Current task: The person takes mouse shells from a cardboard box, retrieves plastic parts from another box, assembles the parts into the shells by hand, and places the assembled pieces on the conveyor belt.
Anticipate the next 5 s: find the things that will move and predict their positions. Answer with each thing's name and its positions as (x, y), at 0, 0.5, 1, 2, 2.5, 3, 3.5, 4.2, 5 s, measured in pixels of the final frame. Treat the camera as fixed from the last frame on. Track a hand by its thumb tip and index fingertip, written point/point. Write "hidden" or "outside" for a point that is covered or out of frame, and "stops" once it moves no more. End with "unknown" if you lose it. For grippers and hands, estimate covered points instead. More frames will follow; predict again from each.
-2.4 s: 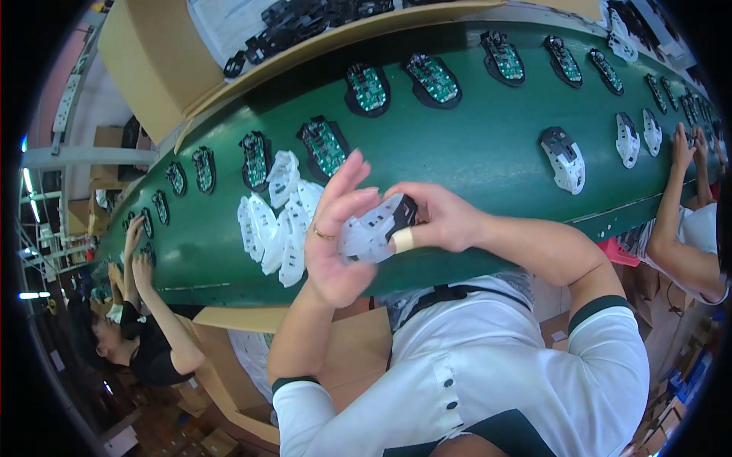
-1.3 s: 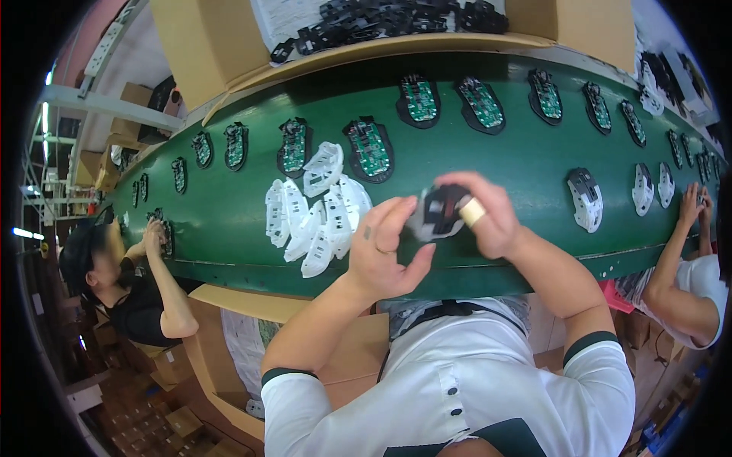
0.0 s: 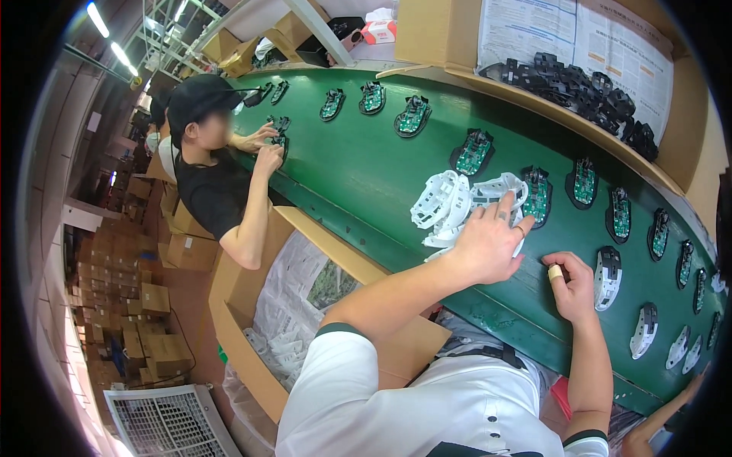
white mouse shell: (499, 191) (507, 203) (519, 214) (526, 226) (525, 228) (523, 227) (520, 228) (522, 222) (540, 219)
left hand: (515, 256)/(528, 218) (520, 266)/(538, 232) (519, 280)/(542, 250) (513, 296)/(543, 271) (512, 299)/(538, 273) (511, 299)/(539, 272) (509, 302)/(535, 271) (505, 295)/(533, 261) (492, 285)/(518, 238)
right hand: (554, 270)/(549, 262) (556, 270)/(550, 262) (564, 261)/(562, 238) (549, 266)/(550, 236) (549, 263)/(546, 239) (543, 270)/(539, 243) (541, 269)/(537, 242) (543, 262)/(539, 239) (551, 244)/(554, 230)

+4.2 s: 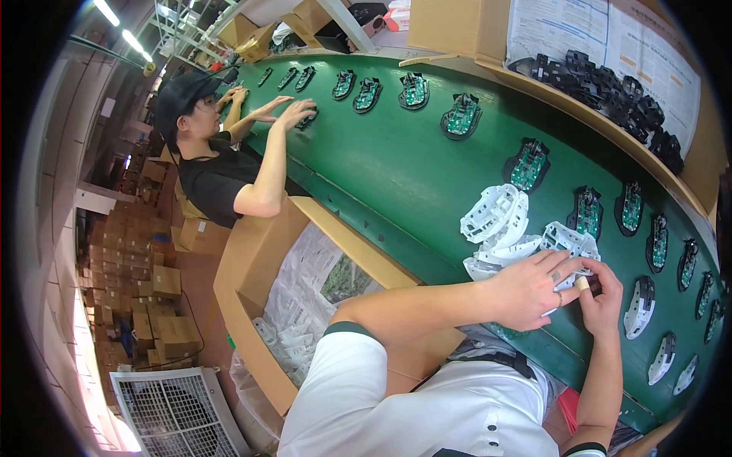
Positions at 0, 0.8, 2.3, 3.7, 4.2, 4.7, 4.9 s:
white mouse shell: (570, 242) (584, 239) (563, 252) (549, 270) (551, 278) (558, 287) (554, 295)
pile of white mouse shells: (499, 230) (497, 225) (477, 214) (404, 154) stops
black mouse base with green circuit board: (586, 214) (586, 214) (586, 214) (586, 214) (600, 222) (611, 188) (611, 188)
left hand: (546, 318)/(578, 286) (534, 306)/(567, 261) (506, 284)/(528, 224) (538, 289)/(559, 246) (542, 288)/(557, 261) (543, 296)/(559, 274) (538, 308)/(555, 289)
right hand: (583, 284)/(583, 261) (593, 266)/(596, 251) (581, 268)/(581, 260) (560, 284)/(564, 271) (572, 273)/(584, 246) (575, 219)/(579, 193) (543, 219)/(543, 191)

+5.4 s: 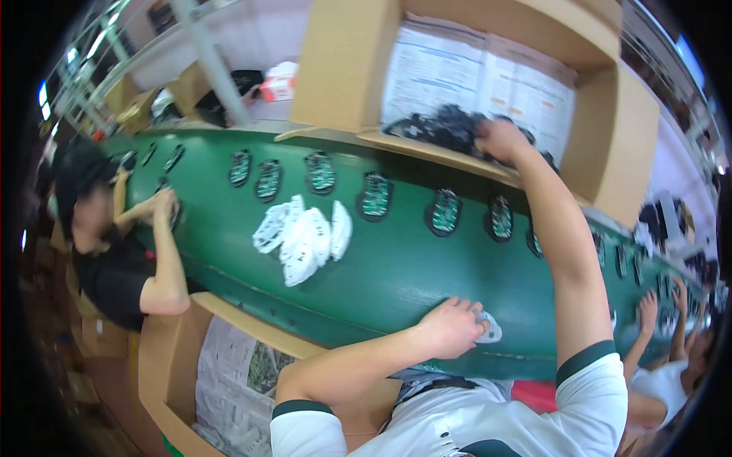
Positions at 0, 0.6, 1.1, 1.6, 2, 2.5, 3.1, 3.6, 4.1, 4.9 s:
white mouse shell: (483, 328) (492, 324) (482, 292) (449, 274) (447, 284) (445, 290) (442, 318) (460, 297) (455, 304) (477, 302)
black plastic insert: hidden (534, 124) (495, 269) (471, 290) (474, 280) (465, 291) (469, 319) (480, 305) (468, 308) (469, 284)
left hand: (470, 340)/(481, 320) (473, 344)/(487, 328) (488, 319)/(492, 252) (474, 295)/(464, 242) (470, 309)/(459, 259) (469, 316)/(462, 265) (475, 344)/(483, 290) (465, 322)/(484, 273) (467, 311)/(479, 291) (435, 275)/(442, 259)
right hand: (480, 145)/(482, 134) (542, 114)/(536, 105) (500, 287)/(500, 273) (480, 306)/(488, 283) (506, 290)/(484, 265) (487, 303)/(476, 284) (473, 328)/(451, 308) (468, 316)/(480, 276) (467, 315)/(484, 283) (486, 282)/(480, 273)

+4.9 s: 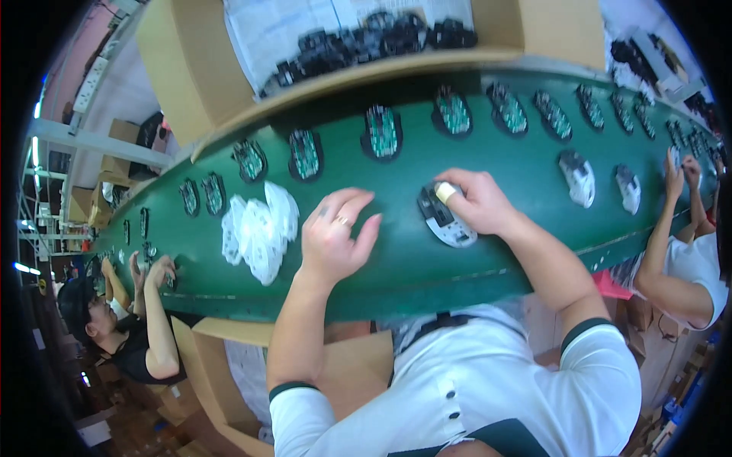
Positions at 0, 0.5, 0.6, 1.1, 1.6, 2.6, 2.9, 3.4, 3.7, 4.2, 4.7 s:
white mouse shell: (448, 217) (509, 181) stops
black plastic insert: (433, 201) (494, 167) (500, 165) stops
white mouse shell: (282, 210) (289, 196) (292, 193) (301, 182) (338, 193) (341, 199) (344, 203) (353, 214) (353, 220) (361, 237) (348, 254)
black plastic insert: hidden hidden hidden (380, 30) (371, 43) (418, 202) (410, 195) (391, 202) (381, 213) (396, 234) (385, 249)
left hand: (373, 216)/(368, 197) (321, 202)/(290, 185) (328, 205)/(298, 186) (312, 198)/(305, 174) (341, 210)/(326, 178) (344, 213)/(333, 194) (357, 221)/(346, 194) (373, 234)/(357, 203) (375, 239)/(362, 212) (383, 253)/(342, 185) (382, 270)/(347, 227)
right hand: (441, 196)/(435, 187) (501, 157)/(510, 143) (505, 143)/(511, 129) (359, 55)/(362, 42) (384, 35)/(378, 34) (429, 225)/(418, 205) (413, 216)/(401, 184) (403, 201)/(390, 185) (386, 236)/(385, 194) (387, 236)/(376, 224) (379, 251)/(364, 241)

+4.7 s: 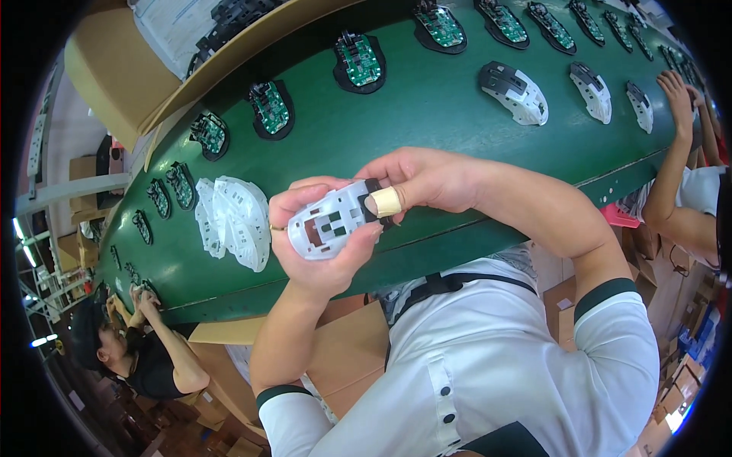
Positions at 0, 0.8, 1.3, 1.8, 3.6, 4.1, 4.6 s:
white mouse shell: (332, 219) (338, 192) (322, 217) (331, 192) (442, 149) stops
black plastic insert: (375, 202) (367, 192) (345, 214) (338, 181) (425, 122) stops
left hand: (378, 231)/(320, 187) (360, 201)/(330, 160) (334, 211)/(323, 204) (325, 190)/(331, 180) (368, 239)/(370, 215) (374, 251)/(376, 220) (368, 253)/(373, 219)
right hand: (369, 207)/(348, 199) (372, 196)/(344, 166) (363, 218)/(340, 188) (360, 185)/(344, 169) unknown

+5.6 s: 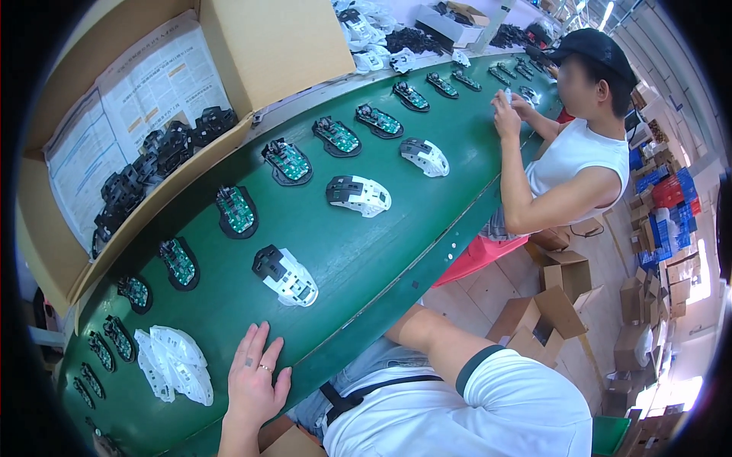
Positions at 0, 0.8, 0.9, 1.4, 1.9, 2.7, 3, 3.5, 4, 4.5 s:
pile of white mouse shells: (174, 364) (174, 364) (174, 364) (176, 348) (167, 371) (139, 392) (136, 398) (149, 398) stops
white mouse shell: hidden hidden hidden hidden hidden (136, 371) (130, 348) (130, 349) (129, 351) (196, 311)
black plastic insert: hidden hidden hidden hidden hidden hidden hidden hidden (219, 126) (279, 322)
left hand: (285, 372)/(279, 344) (312, 356)/(303, 323) (314, 352)/(306, 322) (243, 331)/(183, 297) (197, 375)/(158, 339) (158, 386)/(124, 372) (138, 362)/(130, 358) (159, 344)/(132, 333) (133, 347)/(120, 338) (184, 299)/(179, 287)

